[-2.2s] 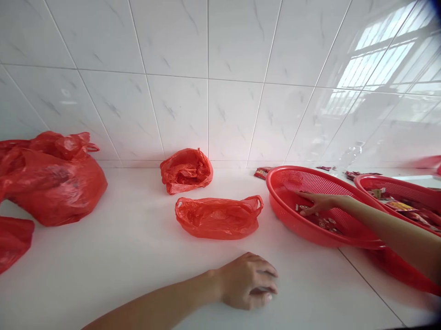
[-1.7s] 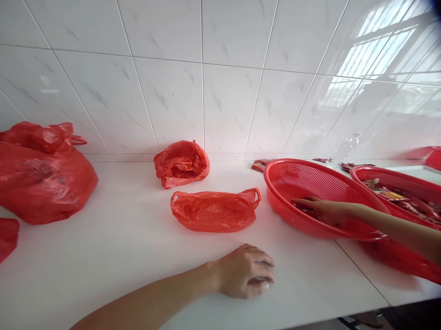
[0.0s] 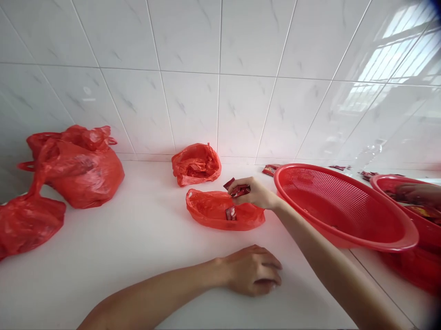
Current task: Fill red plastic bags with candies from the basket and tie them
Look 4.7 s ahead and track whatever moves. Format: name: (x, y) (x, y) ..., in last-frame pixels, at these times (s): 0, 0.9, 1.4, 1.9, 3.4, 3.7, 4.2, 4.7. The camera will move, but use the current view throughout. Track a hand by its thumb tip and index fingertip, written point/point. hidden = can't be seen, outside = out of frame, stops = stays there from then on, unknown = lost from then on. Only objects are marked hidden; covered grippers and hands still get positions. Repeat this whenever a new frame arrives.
red plastic bag: (220, 211) (220, 211) (220, 211) (220, 211) (222, 211) (224, 209) (225, 200) (222, 202)
handful of red wrapped candies: (236, 192) (224, 209) (224, 211) (225, 213) (223, 212) stops
left hand: (276, 289)/(279, 289) (212, 216)/(214, 200) (223, 213)/(224, 207) (219, 207)/(214, 224) (197, 212)/(196, 194) (195, 209)/(196, 190) (194, 198)/(197, 184) (180, 182)/(192, 180)
right hand: (234, 202)/(231, 196) (237, 209)/(239, 204) (227, 215)/(226, 210) (232, 205)/(232, 217) (247, 206)/(249, 186) (255, 204)/(255, 189) (268, 191)/(267, 171) (267, 189)/(259, 177)

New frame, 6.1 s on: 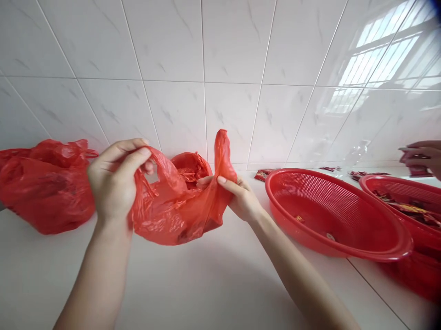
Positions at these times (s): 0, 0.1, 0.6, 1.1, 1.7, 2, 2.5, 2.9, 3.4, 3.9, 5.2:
red plastic bag: (181, 209) (187, 207) (203, 214) (206, 216) (204, 221) (206, 216) (207, 217) (214, 216) (213, 224) (209, 211) (198, 215)
left hand: (153, 155)/(150, 147) (150, 154)/(147, 146) (172, 161)/(172, 160) (201, 177)/(201, 166) (203, 176)/(205, 163) (199, 175)/(200, 168) (210, 189)/(214, 188) (216, 200)/(219, 197) (221, 202)/(227, 189) (210, 181)/(216, 176) (185, 172)/(180, 169)
right hand: (220, 177)/(208, 185) (229, 169)/(220, 179) (241, 164)/(243, 174) (216, 193)/(209, 189) (213, 180)/(216, 197) (216, 176)/(213, 190) (217, 176)/(212, 190) (218, 178)/(211, 184) (217, 185)/(213, 193) (224, 175)/(213, 167) (223, 209)/(217, 216)

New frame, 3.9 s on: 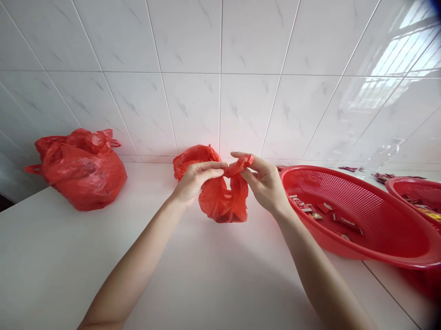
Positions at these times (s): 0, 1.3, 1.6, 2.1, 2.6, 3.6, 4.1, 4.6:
red plastic bag: (224, 198) (214, 201) (214, 217) (234, 208) (240, 212) (59, 206) (42, 223) (42, 223)
left hand: (224, 171)/(230, 167) (199, 162)/(194, 159) (211, 156)/(208, 153) (248, 195)/(244, 183) (248, 189)/(247, 202) (67, 175)/(69, 168) (75, 176)/(41, 160) (190, 167)/(191, 159)
right hand: (239, 166)/(229, 157) (237, 198)/(231, 203) (235, 169)/(234, 180) (240, 163)/(239, 173) (240, 164)/(242, 175) (279, 154)/(272, 154) (289, 151)/(281, 152) (279, 160)/(274, 160)

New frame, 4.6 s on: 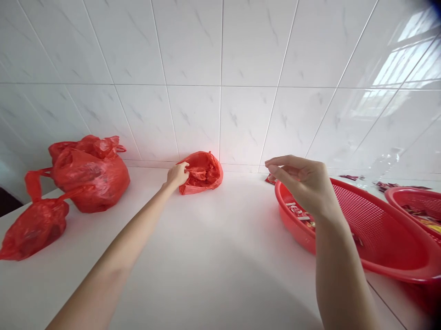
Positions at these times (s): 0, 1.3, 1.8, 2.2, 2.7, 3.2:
red plastic bag: (195, 174) (246, 196) (241, 255) (224, 223) (221, 213) (219, 213)
left hand: (190, 172)/(192, 165) (196, 163)/(194, 168) (221, 221)/(217, 224) unknown
right hand: (270, 168)/(266, 167) (255, 169)/(252, 172) (223, 230)/(224, 241) (224, 230)/(234, 240) (241, 221)/(243, 214) (234, 216)/(235, 219)

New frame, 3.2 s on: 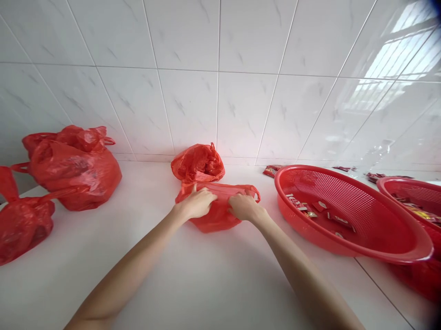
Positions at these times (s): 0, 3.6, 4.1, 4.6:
handful of red and white wrapped candies: (316, 210) (300, 201) (279, 177) (217, 203)
left hand: (204, 207)/(208, 211) (218, 217)/(223, 208) (197, 202)/(199, 191) (185, 217)/(198, 205)
right hand: (234, 210)/(235, 212) (295, 204)/(289, 196) (277, 186)/(270, 174) (226, 214)/(217, 203)

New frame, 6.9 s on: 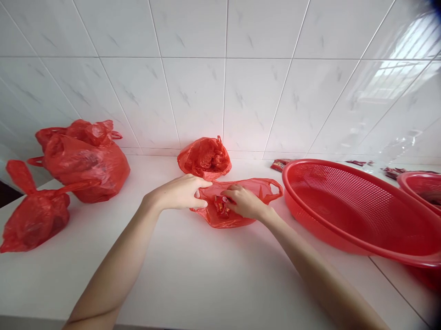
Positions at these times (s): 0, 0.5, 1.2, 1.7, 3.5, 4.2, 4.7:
red plastic bag: (231, 204) (231, 204) (232, 205) (233, 206) hidden (232, 188) (231, 198)
handful of red and white wrapped candies: (222, 205) (232, 205) (235, 204) (234, 204) (235, 205) (235, 196) hidden
left hand: (204, 204)/(210, 194) (205, 204)/(208, 197) (200, 209)/(202, 203) (199, 212)/(207, 196) unknown
right hand: (227, 202)/(223, 198) (240, 193)/(238, 195) (264, 195)/(251, 179) (249, 206)/(248, 210) (253, 191)/(247, 187) (281, 165)/(276, 159) (285, 177)/(283, 145)

